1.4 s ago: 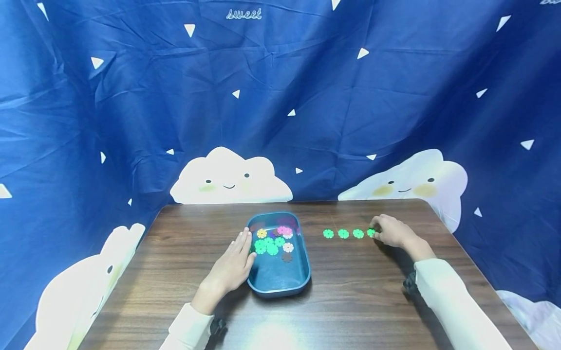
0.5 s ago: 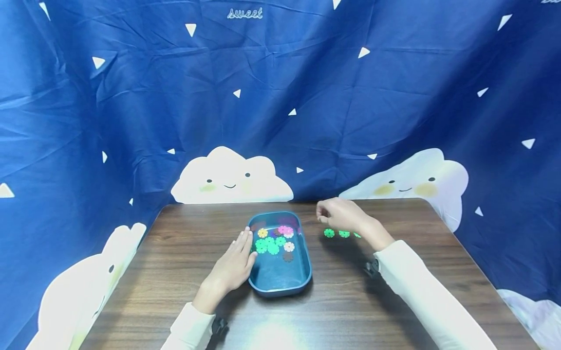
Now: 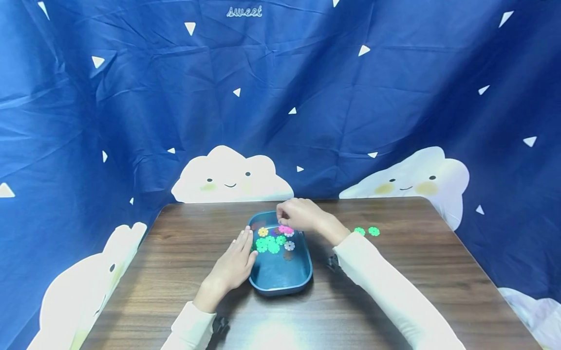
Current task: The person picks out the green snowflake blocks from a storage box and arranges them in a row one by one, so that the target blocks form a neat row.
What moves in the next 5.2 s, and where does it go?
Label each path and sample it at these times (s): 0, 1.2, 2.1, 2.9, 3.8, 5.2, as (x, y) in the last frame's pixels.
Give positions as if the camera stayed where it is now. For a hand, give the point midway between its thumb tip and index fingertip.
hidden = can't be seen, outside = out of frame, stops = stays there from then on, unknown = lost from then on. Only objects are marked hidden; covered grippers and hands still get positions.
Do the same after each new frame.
green snowflake block: (261, 242) (260, 244) (259, 242) (261, 235) (297, 219) (387, 219)
right hand: (287, 221) (265, 243) (263, 241) (266, 234) (301, 220) (391, 221)

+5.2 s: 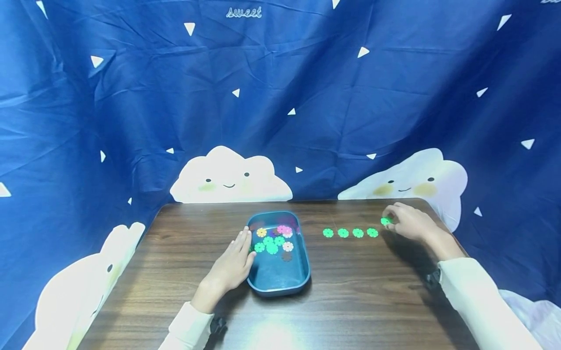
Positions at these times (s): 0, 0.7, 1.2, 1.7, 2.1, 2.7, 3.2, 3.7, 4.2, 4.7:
green snowflake block: (386, 221) (388, 230) stops
right hand: (390, 222) (394, 230) (393, 232) (392, 231) (389, 222) (345, 213) (301, 221) (271, 231) (271, 240) (277, 247)

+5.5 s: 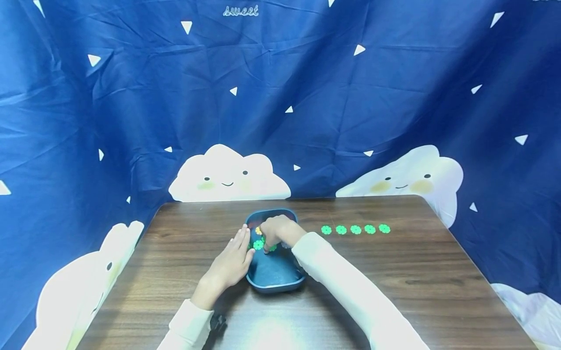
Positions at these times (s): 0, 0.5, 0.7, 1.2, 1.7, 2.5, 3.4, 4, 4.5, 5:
green snowflake block: (267, 244) (266, 243) (266, 243) (268, 236) (288, 222) (318, 227) (328, 246) stops
right hand: (271, 244) (273, 245) (273, 244) (276, 235) (294, 224) (323, 227) (334, 247) (333, 249) (327, 238) unknown

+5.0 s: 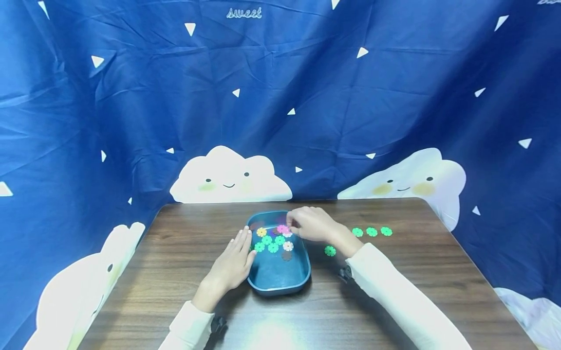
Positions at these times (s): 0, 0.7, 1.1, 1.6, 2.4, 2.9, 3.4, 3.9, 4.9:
green snowflake block: (259, 247) (259, 247) (259, 247) (259, 248) (259, 247) (261, 240) (278, 232) (302, 227) (346, 241)

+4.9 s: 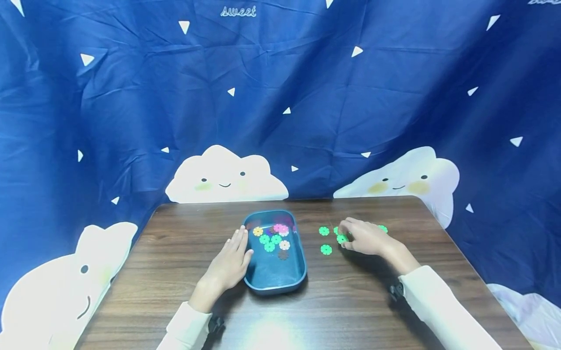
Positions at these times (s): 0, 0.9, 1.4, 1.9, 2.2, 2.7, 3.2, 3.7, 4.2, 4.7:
right hand: (348, 241) (346, 248) (344, 239) (318, 226) (298, 222) (275, 220) (265, 228) (268, 234) (267, 237) (264, 238)

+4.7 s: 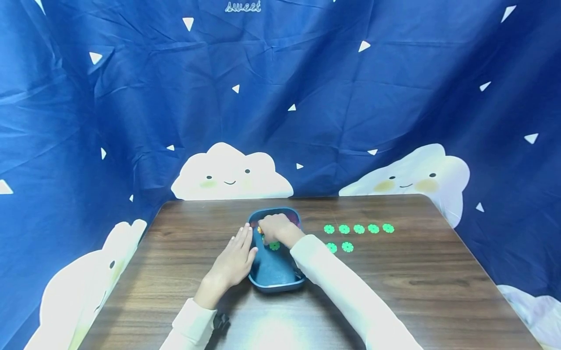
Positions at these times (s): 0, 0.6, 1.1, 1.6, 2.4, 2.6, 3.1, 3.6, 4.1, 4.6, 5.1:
green snowflake block: (266, 237) (264, 233) (272, 222) (296, 217) (340, 221) (351, 226) (362, 238) (362, 244) stops
right hand: (269, 235) (268, 232) (278, 224) (301, 219) (345, 224) (356, 228) (366, 239) (367, 245) (368, 245) (359, 226) (316, 216)

